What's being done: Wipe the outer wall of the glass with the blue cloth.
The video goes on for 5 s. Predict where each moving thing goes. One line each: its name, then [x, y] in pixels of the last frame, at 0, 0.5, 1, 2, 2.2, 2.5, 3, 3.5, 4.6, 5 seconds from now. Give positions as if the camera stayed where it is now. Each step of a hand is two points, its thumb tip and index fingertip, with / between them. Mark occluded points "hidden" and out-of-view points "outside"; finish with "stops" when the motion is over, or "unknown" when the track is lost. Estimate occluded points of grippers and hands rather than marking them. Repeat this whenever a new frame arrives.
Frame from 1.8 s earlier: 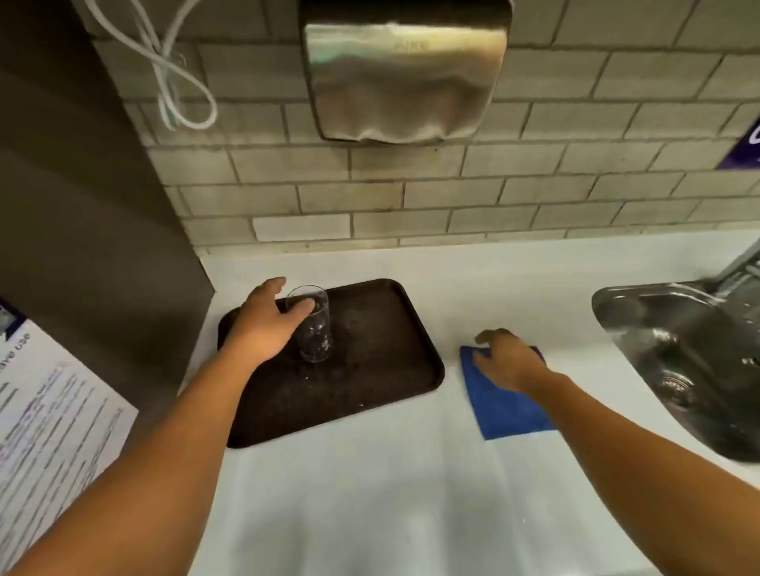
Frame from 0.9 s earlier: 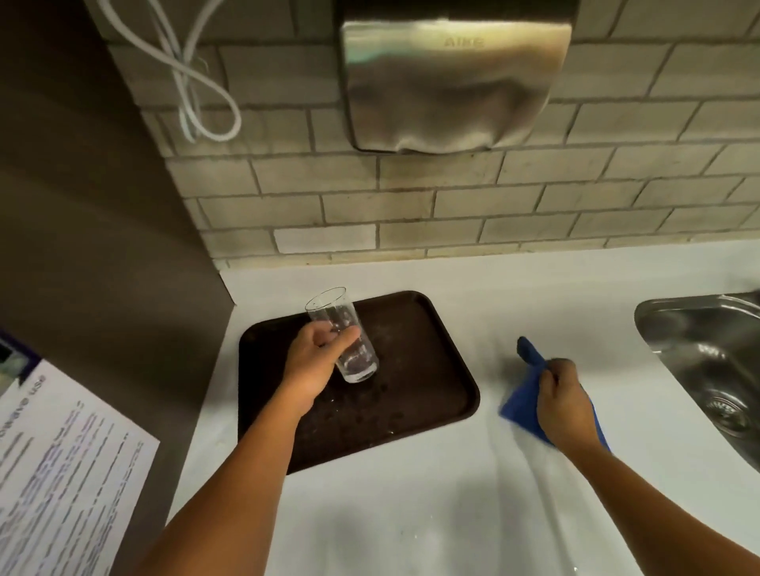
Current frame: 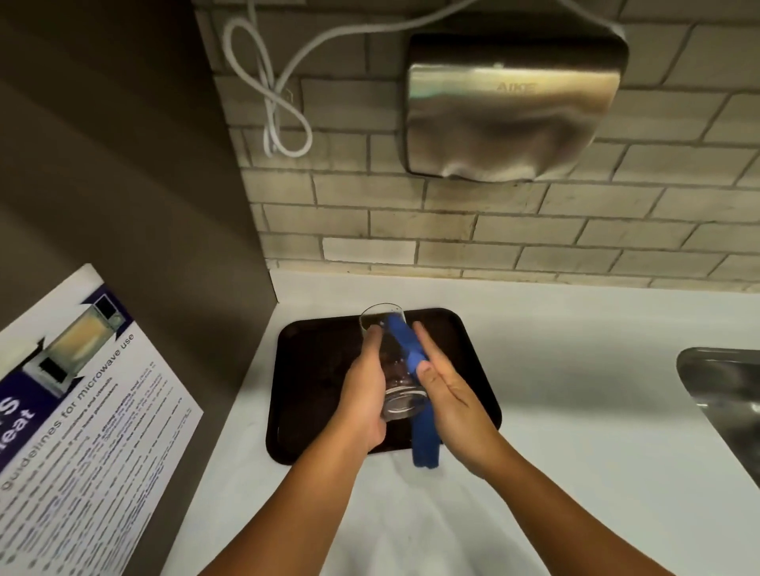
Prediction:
clear drinking glass: [392, 361] [391, 350] [395, 349] [401, 354] [403, 339] [402, 332] [404, 330] [399, 332] [402, 334] [405, 336]
blue cloth: [419, 386] [413, 358] [427, 378] [424, 348] [435, 358] [433, 367] [434, 381] [433, 366] [431, 372] [428, 379]
left hand: [382, 331]/[407, 346] [385, 313]/[410, 335] [387, 320]/[393, 336] [409, 330]/[394, 332] [410, 314]/[393, 318] [409, 308]/[387, 311] [417, 307]/[383, 298] [395, 293]/[400, 321] [382, 308]/[414, 324] [386, 311]/[415, 326]
right hand: [416, 365]/[408, 327] [411, 374]/[402, 335] [431, 379]/[424, 340] [431, 352]/[417, 307] [438, 337]/[435, 296] [436, 342]/[433, 303] [441, 346]/[429, 314] [439, 354]/[429, 319] [446, 368]/[430, 336] [444, 368]/[435, 331]

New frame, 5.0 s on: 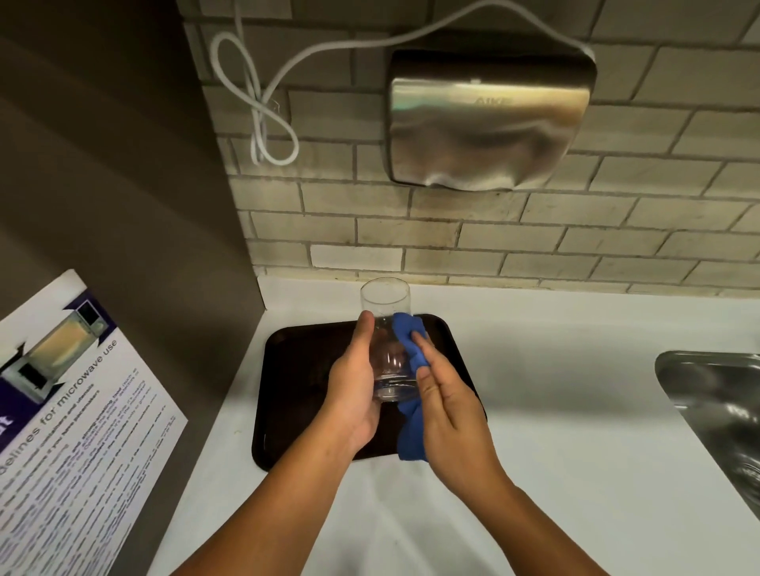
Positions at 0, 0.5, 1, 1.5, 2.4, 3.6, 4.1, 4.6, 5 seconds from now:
clear drinking glass: [389, 341] [389, 346] [399, 363] [379, 366] [376, 370] [367, 364] [371, 371] [375, 362] [380, 357]
blue cloth: [412, 382] [410, 396] [423, 368] [399, 372] [399, 386] [395, 402] [381, 380] [400, 394] [404, 391]
left hand: [371, 316]/[399, 331] [371, 322]/[395, 334] [391, 333]/[393, 336] [373, 341]/[370, 341] [365, 343]/[368, 351] [349, 348]/[374, 354] [360, 344]/[377, 352] [375, 337]/[357, 343] [391, 347]/[364, 340]
right hand: [427, 372]/[419, 335] [422, 378]/[409, 334] [429, 364]/[412, 314] [396, 357]/[389, 327] [396, 354]/[394, 331] [400, 376]/[384, 357] [388, 375]/[382, 347] [401, 353]/[399, 328] [404, 359]/[399, 334]

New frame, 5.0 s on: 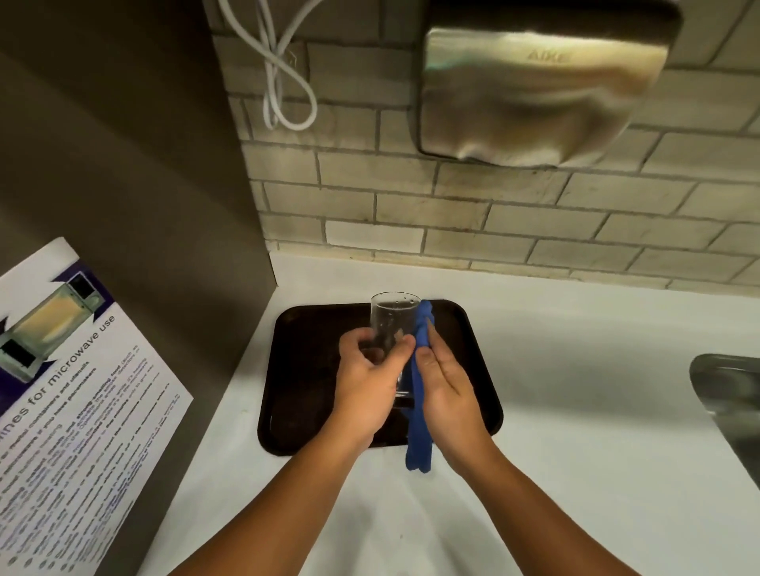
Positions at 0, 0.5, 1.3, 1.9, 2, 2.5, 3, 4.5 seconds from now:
clear drinking glass: [395, 346] [417, 350] [390, 356] [382, 363] [383, 363] [374, 358] [391, 354] [383, 344]
blue cloth: [419, 384] [443, 380] [403, 342] [391, 349] [387, 356] [401, 384] [410, 358] [403, 377]
left hand: [408, 336]/[379, 326] [428, 329]/[419, 331] [383, 327]/[412, 341] [377, 334]/[414, 346] [378, 342]/[409, 350] [359, 328]/[394, 342] [392, 322]/[408, 330] [392, 318]/[398, 328]
right hand: [422, 350]/[417, 322] [446, 343]/[435, 319] [408, 363]/[394, 325] [416, 385]/[395, 337] [413, 388]/[391, 345] [407, 361]/[388, 335] [406, 326]/[404, 293] [412, 337]/[410, 312]

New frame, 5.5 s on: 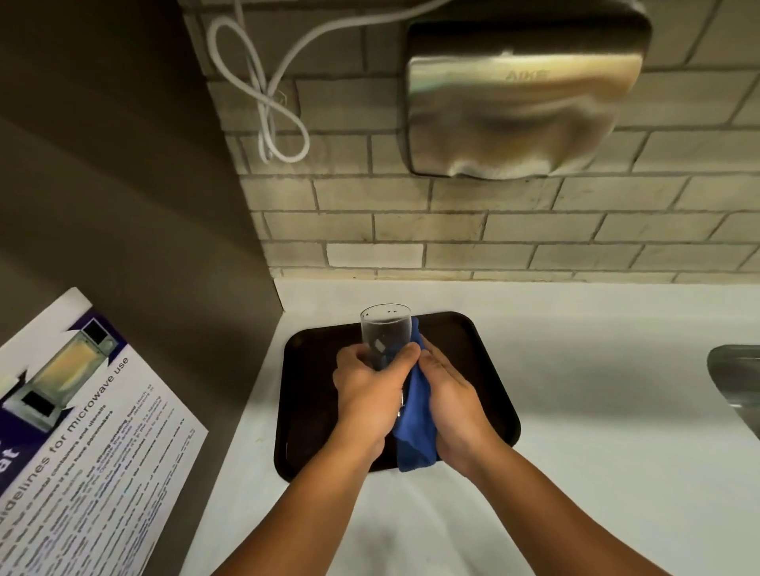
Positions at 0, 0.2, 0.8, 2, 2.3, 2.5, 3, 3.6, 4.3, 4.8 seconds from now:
clear drinking glass: [387, 356] [388, 356] [394, 359] [397, 359] [388, 362] [379, 379] [389, 389] [393, 371] [399, 359] [374, 368]
blue cloth: [416, 401] [418, 394] [425, 390] [427, 381] [416, 375] [400, 380] [401, 381] [416, 389] [414, 415] [393, 380]
left hand: [412, 342]/[377, 345] [413, 342]/[378, 346] [394, 333]/[386, 347] [394, 330]/[407, 339] [380, 334]/[404, 347] [366, 351]/[402, 354] [374, 353]/[410, 357] [384, 344]/[404, 353] [419, 372]/[387, 327] [385, 348]/[387, 336]
right hand: [421, 357]/[403, 341] [428, 352]/[405, 337] [439, 350]/[416, 335] [435, 342]/[412, 323] [421, 358]/[404, 332] [404, 377]/[381, 351] [412, 361]/[387, 347] [418, 363]/[416, 329] [431, 357]/[399, 353] [405, 364]/[401, 327]

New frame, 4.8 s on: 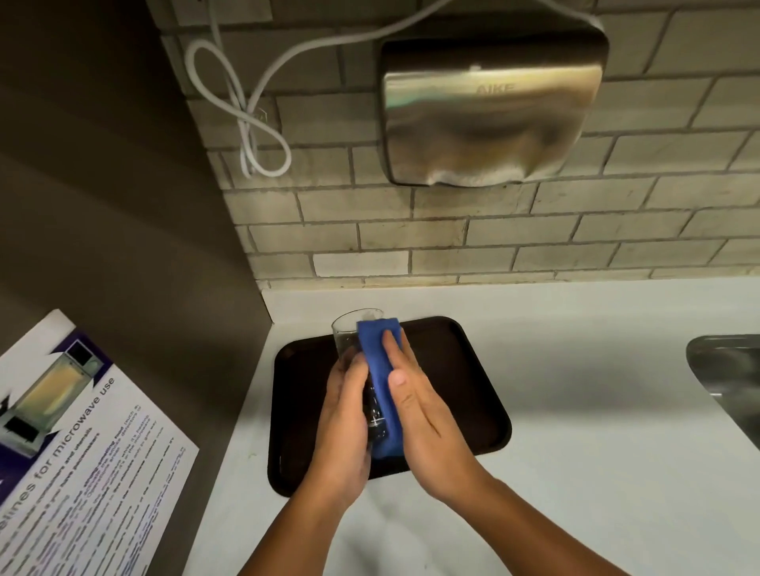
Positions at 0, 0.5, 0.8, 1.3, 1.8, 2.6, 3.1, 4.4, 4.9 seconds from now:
clear drinking glass: [363, 375] [377, 372] [388, 369] [365, 375] [354, 381] [373, 388] [378, 397] [385, 379] [353, 360]
blue cloth: [382, 386] [402, 384] [409, 377] [392, 404] [382, 388] [390, 384] [406, 429] [397, 454] [411, 463]
left hand: [373, 355]/[375, 343] [369, 354]/[381, 347] [374, 346]/[381, 330] [360, 351]/[376, 351] [342, 345]/[376, 357] [361, 357]/[372, 362] [373, 379]/[386, 387] [400, 393]/[380, 362] [370, 367]/[343, 352]
right hand: [393, 370]/[388, 334] [394, 358]/[398, 317] [410, 338]/[408, 308] [393, 370]/[390, 340] [392, 399]/[376, 365] [396, 367]/[385, 338] [406, 383]/[386, 371] [408, 384]/[378, 397] [428, 399]/[400, 417]

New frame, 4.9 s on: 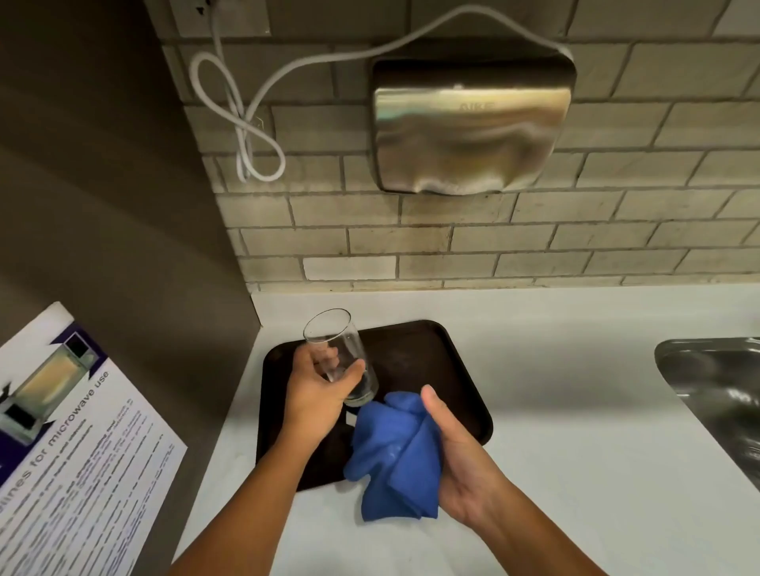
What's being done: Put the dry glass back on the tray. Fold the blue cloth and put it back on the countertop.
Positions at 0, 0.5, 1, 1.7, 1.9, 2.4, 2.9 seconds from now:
clear drinking glass: [342, 359] [357, 373] stops
blue cloth: [397, 456] [440, 444] [432, 414] [512, 415] [535, 418] [546, 436] [541, 433]
left hand: [358, 366]/[332, 351] [372, 385]/[344, 366] [340, 402]/[344, 395] [484, 385]/[492, 394] [510, 386]/[514, 401] [532, 436]/[502, 396] [544, 470]/[507, 424]
right hand: [413, 394]/[387, 413] [448, 447]/[429, 399] [452, 426]/[421, 370] [548, 388]/[534, 383] [580, 409]/[560, 390] [562, 435]/[553, 405] [538, 452]/[537, 406]

